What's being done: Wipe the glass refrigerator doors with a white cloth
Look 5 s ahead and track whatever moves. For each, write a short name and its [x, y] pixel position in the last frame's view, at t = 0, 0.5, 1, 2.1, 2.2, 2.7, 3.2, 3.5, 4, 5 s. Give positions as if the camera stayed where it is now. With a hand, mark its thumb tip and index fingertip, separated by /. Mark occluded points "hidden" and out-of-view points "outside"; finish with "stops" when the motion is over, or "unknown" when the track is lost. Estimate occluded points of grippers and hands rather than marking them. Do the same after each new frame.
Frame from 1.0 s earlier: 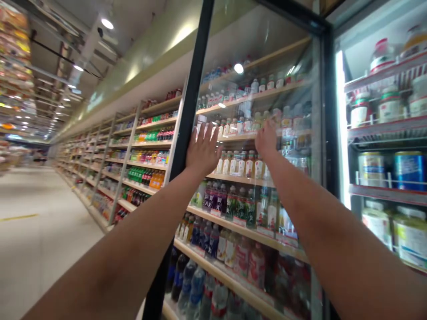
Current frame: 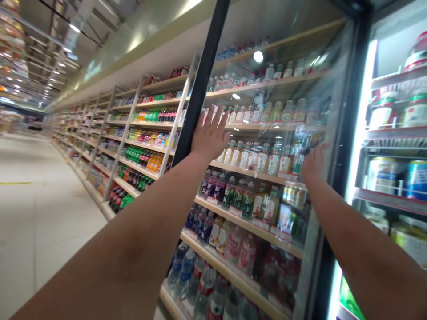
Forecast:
white cloth: [323, 148] [253, 114] hidden [323, 173] [294, 151] [281, 153] [317, 185] [226, 179] [328, 214] [328, 227]
left hand: [229, 133]/[227, 113] [230, 133]/[228, 112] [233, 133]/[234, 111] [237, 131]/[230, 111] [235, 132]/[230, 111] [230, 133]/[229, 110] [229, 138]/[229, 116] [216, 186]/[218, 165] [210, 202]/[211, 181] [209, 204]/[210, 183]
right hand: [303, 148]/[305, 139] [254, 139]/[247, 122] unknown

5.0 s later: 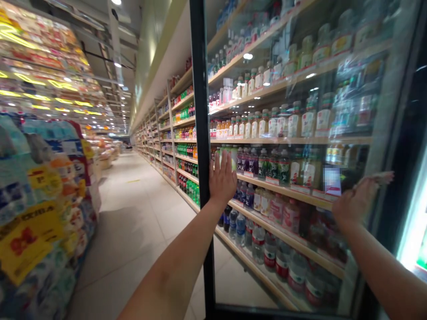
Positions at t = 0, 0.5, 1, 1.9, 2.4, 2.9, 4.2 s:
white cloth: [380, 179] [245, 167] [377, 188] [315, 175] hidden hidden [250, 179]
left hand: [233, 171]/[230, 154] [235, 181]/[231, 165] [234, 191]/[231, 175] stops
right hand: [351, 189]/[369, 171] [253, 189]/[240, 176] [346, 198]/[363, 182] [299, 194]/[296, 176] unknown

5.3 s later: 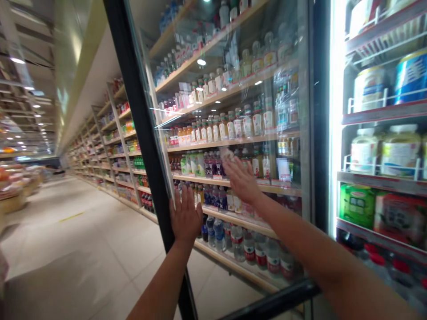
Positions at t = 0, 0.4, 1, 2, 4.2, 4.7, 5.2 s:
white cloth: [226, 156] [303, 145] [227, 231] [233, 210] [202, 134] hidden hidden
left hand: [198, 201]/[190, 188] [198, 201]/[190, 188] [198, 201]/[188, 189] [198, 203]/[190, 189] [190, 152]/[182, 133] stops
right hand: [233, 178]/[223, 165] [284, 153]/[294, 142] [242, 231]/[221, 229] [243, 213]/[237, 209] [212, 143]/[200, 130] unknown

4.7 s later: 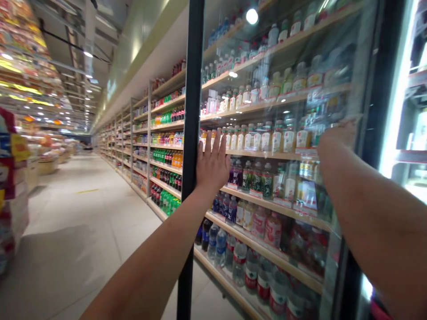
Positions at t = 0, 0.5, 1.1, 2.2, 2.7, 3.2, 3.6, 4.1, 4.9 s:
white cloth: hidden hidden [240, 116] [329, 99] [260, 182] [276, 172] [359, 150] [270, 189] [285, 152]
left hand: [227, 156]/[225, 135] [228, 156]/[225, 135] [228, 156]/[226, 135] [229, 155]/[228, 135] [232, 154]/[229, 133] [233, 154]/[232, 133] [232, 154]/[230, 134] [225, 154]/[225, 137] [215, 157]/[220, 139]

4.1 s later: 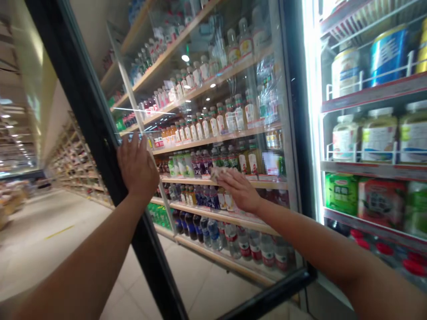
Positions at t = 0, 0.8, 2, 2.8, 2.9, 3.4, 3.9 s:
white cloth: [218, 174] [220, 135] [172, 172] [179, 149] [159, 131] [196, 209] [149, 102]
left hand: [151, 155]/[146, 136] [140, 162]/[139, 141] [166, 175]/[168, 157] [181, 160]/[185, 149] [171, 143]/[168, 131] [191, 221]/[206, 210] [166, 128]/[168, 110]
right hand: [234, 185]/[219, 177] [228, 155]/[217, 141] [187, 174]/[175, 160] [249, 169]/[247, 153] stops

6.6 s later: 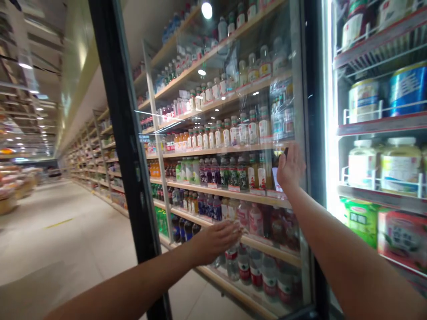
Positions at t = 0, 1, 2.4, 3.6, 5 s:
white cloth: [237, 228] [268, 192] [214, 110] [227, 207] [173, 132]
left hand: [230, 243]/[242, 233] [266, 210]/[275, 199] [214, 135]/[222, 119] [219, 224]/[233, 214] [172, 156]/[180, 137]
right hand: [284, 155]/[291, 142] [287, 160]/[290, 146] [267, 131]/[266, 115] [268, 131]/[267, 116] [268, 139]/[269, 125]

